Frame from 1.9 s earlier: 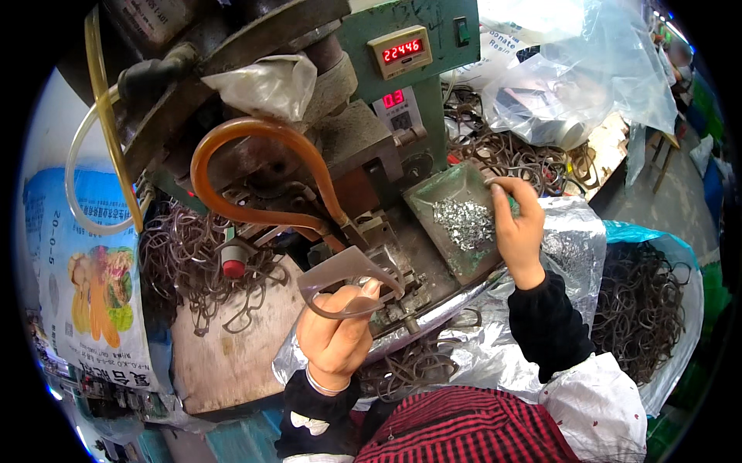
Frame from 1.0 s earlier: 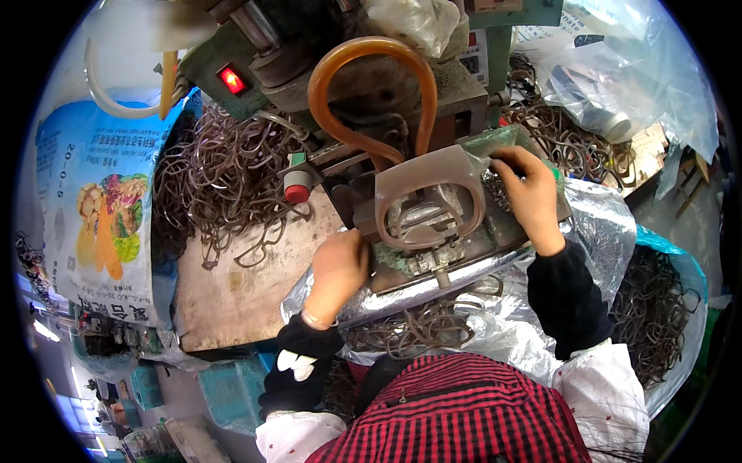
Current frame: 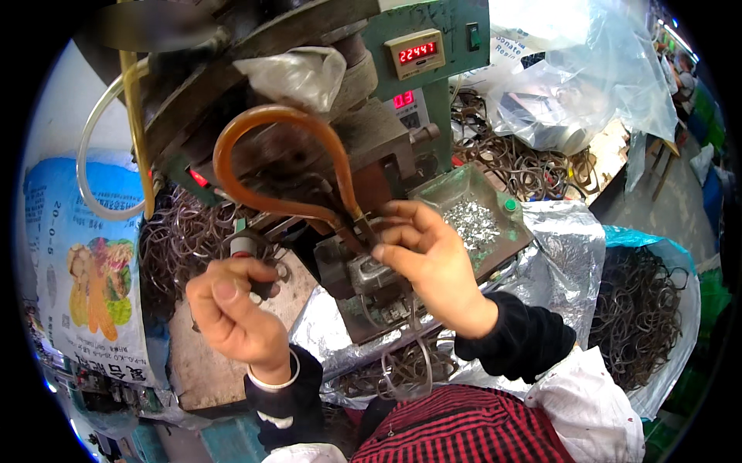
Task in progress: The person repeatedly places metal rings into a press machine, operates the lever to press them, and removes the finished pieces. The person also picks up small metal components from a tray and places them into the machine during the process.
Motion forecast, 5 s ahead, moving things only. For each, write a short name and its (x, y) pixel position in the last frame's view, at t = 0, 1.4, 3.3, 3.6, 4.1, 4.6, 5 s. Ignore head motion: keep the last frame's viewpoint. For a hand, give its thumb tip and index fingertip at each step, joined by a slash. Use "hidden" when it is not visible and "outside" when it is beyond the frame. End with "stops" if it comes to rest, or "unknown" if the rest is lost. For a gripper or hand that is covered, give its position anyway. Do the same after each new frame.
brown plastic eyeglass frame: hidden (348, 273) (399, 268) (399, 268) hidden hidden hidden
brown plastic eyeglass frame: hidden hidden (235, 307) (249, 301) (297, 270) (351, 280) (399, 262)
left hand: (219, 286)/(243, 288) (355, 304)/(367, 287) (257, 329)/(255, 319) (247, 313)/(240, 296) (326, 304)/(336, 289) (355, 299)/(373, 294) (307, 308)/(303, 302)
right hand: (379, 252)/(379, 212) (461, 216)/(466, 213) (470, 252)/(460, 240) (389, 245)/(389, 211) (417, 248)/(404, 223) (467, 214)/(469, 205) (464, 210)/(466, 204)

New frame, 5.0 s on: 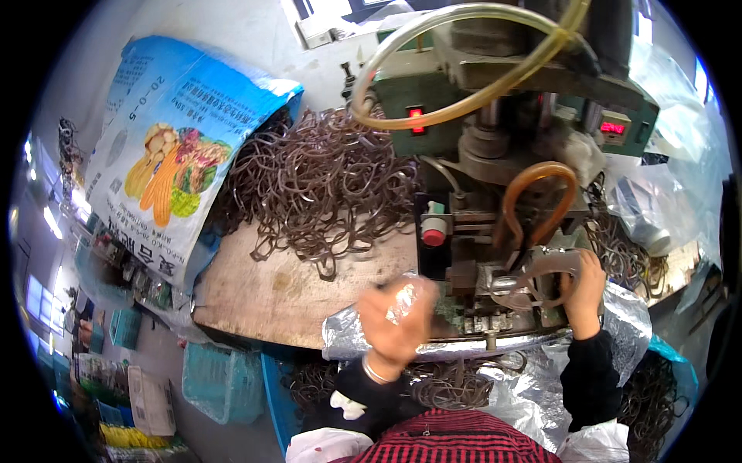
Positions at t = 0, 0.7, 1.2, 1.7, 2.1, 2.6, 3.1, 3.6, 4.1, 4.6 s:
brown plastic eyeglass frame: hidden hidden (380, 247) (400, 192) (497, 278) (504, 274) (538, 285) (538, 285) (538, 285) hidden
left hand: (418, 289)/(422, 282) (329, 237)/(326, 230) (369, 257)/(367, 247) (381, 232)/(370, 199) (478, 304)/(505, 295) (476, 306)/(494, 301) (278, 250)/(281, 239) (315, 259)/(323, 248) (314, 240)/(317, 224) (322, 217)/(328, 219)
right hand: (565, 263)/(570, 259) (570, 279)/(572, 276) (528, 266)/(535, 256) (503, 272)/(525, 239) (566, 301)/(579, 292) (547, 269)/(555, 260) (573, 266)/(575, 258) (594, 304)/(595, 297) (517, 265)/(526, 237) (527, 278)/(528, 241)

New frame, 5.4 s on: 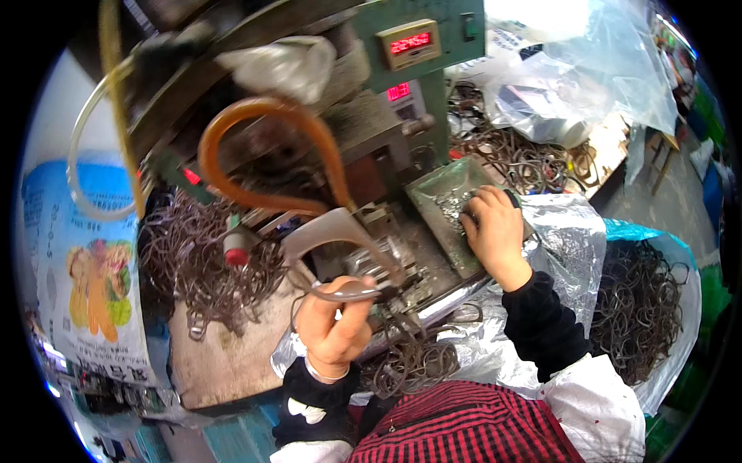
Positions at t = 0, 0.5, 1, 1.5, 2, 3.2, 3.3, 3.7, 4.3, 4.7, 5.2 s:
brown plastic eyeglass frame: (340, 257) (353, 273) (391, 255) (391, 255) (391, 255) hidden hidden hidden hidden hidden hidden
brown plastic eyeglass frame: hidden hidden hidden hidden (211, 307) (351, 262) (351, 274) (351, 270) (389, 261) stops
left hand: (356, 298)/(370, 285) (364, 291)/(379, 284) (325, 366)/(326, 359) (233, 251)/(241, 265) (215, 302)/(222, 304) (359, 291)/(372, 287) (355, 291)/(370, 288) (365, 292)/(376, 288) (261, 300)/(257, 280) (250, 324)/(244, 309) (263, 303)/(260, 290)
right hand: (467, 217)/(472, 210) (478, 193)/(481, 192) (468, 205)/(467, 196) (441, 200)/(439, 189) (481, 244)/(472, 233) (474, 235)/(482, 225) (467, 224)/(476, 218) (444, 217)/(440, 204) (460, 186)/(462, 180) (523, 232)/(522, 223) (393, 237)/(394, 207)

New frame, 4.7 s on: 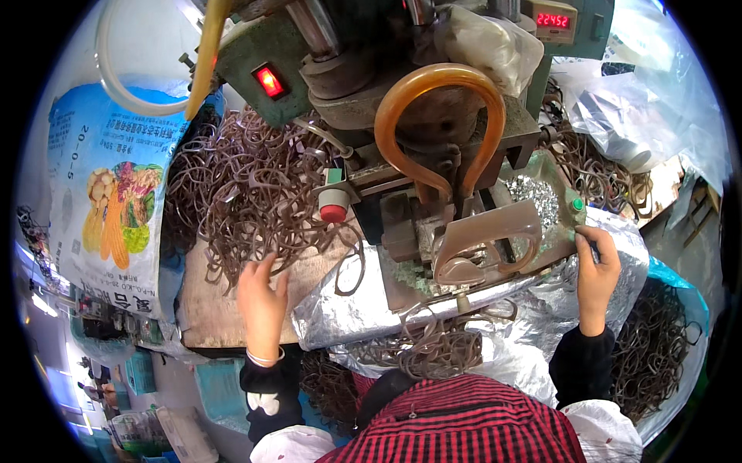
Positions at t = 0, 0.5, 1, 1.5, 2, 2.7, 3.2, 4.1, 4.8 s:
brown plastic eyeglass frame: hidden (296, 237) (279, 259) (426, 249) (545, 191) (545, 191) (545, 191) hidden hidden
brown plastic eyeglass frame: hidden hidden hidden hidden hidden hidden (289, 260) (436, 233) (447, 249)
left hand: (277, 274)/(273, 258) (294, 254)/(293, 240) (298, 284)/(288, 260) (421, 262)/(450, 258) (360, 267)/(367, 251) (318, 368)/(322, 365) (283, 279)/(272, 261) (423, 262)/(448, 255) (263, 313)/(255, 290)
right hand: (581, 240)/(582, 231) (469, 213)/(474, 180) (492, 230)/(483, 193) (538, 190)/(543, 186) (565, 185)/(566, 176) (581, 213)/(583, 201) (467, 210)/(474, 181) (529, 205)/(535, 194) (527, 198)/(532, 196)

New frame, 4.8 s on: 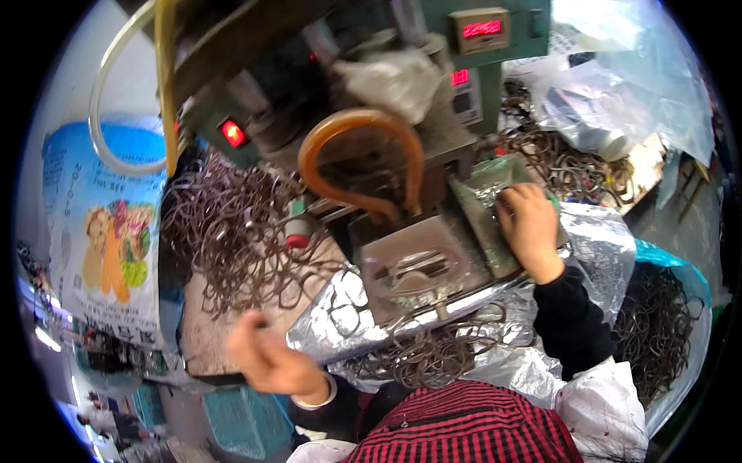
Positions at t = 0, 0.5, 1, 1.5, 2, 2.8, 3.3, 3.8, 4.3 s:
brown plastic eyeglass frame: (343, 303) (343, 303) (340, 311) (239, 203) (398, 245) (408, 262) (408, 262) (408, 262) hidden
brown plastic eyeglass frame: hidden hidden hidden hidden hidden hidden (311, 283) (290, 268) (365, 236)
left hand: (257, 332)/(248, 310) (335, 309)/(331, 310) (331, 318)/(332, 314) (257, 247)/(234, 216) (391, 279)/(413, 266) (296, 277)/(290, 269) (305, 298)/(305, 283) (298, 286)/(288, 272) (372, 285)/(391, 269)
right hand: (503, 204)/(508, 202) (521, 211)/(521, 207) (439, 223)/(439, 203) (423, 238)/(432, 194) (511, 204)/(517, 196) (520, 204)/(522, 195) (558, 245)/(558, 235) (435, 228)/(439, 199) (463, 231)/(454, 196)

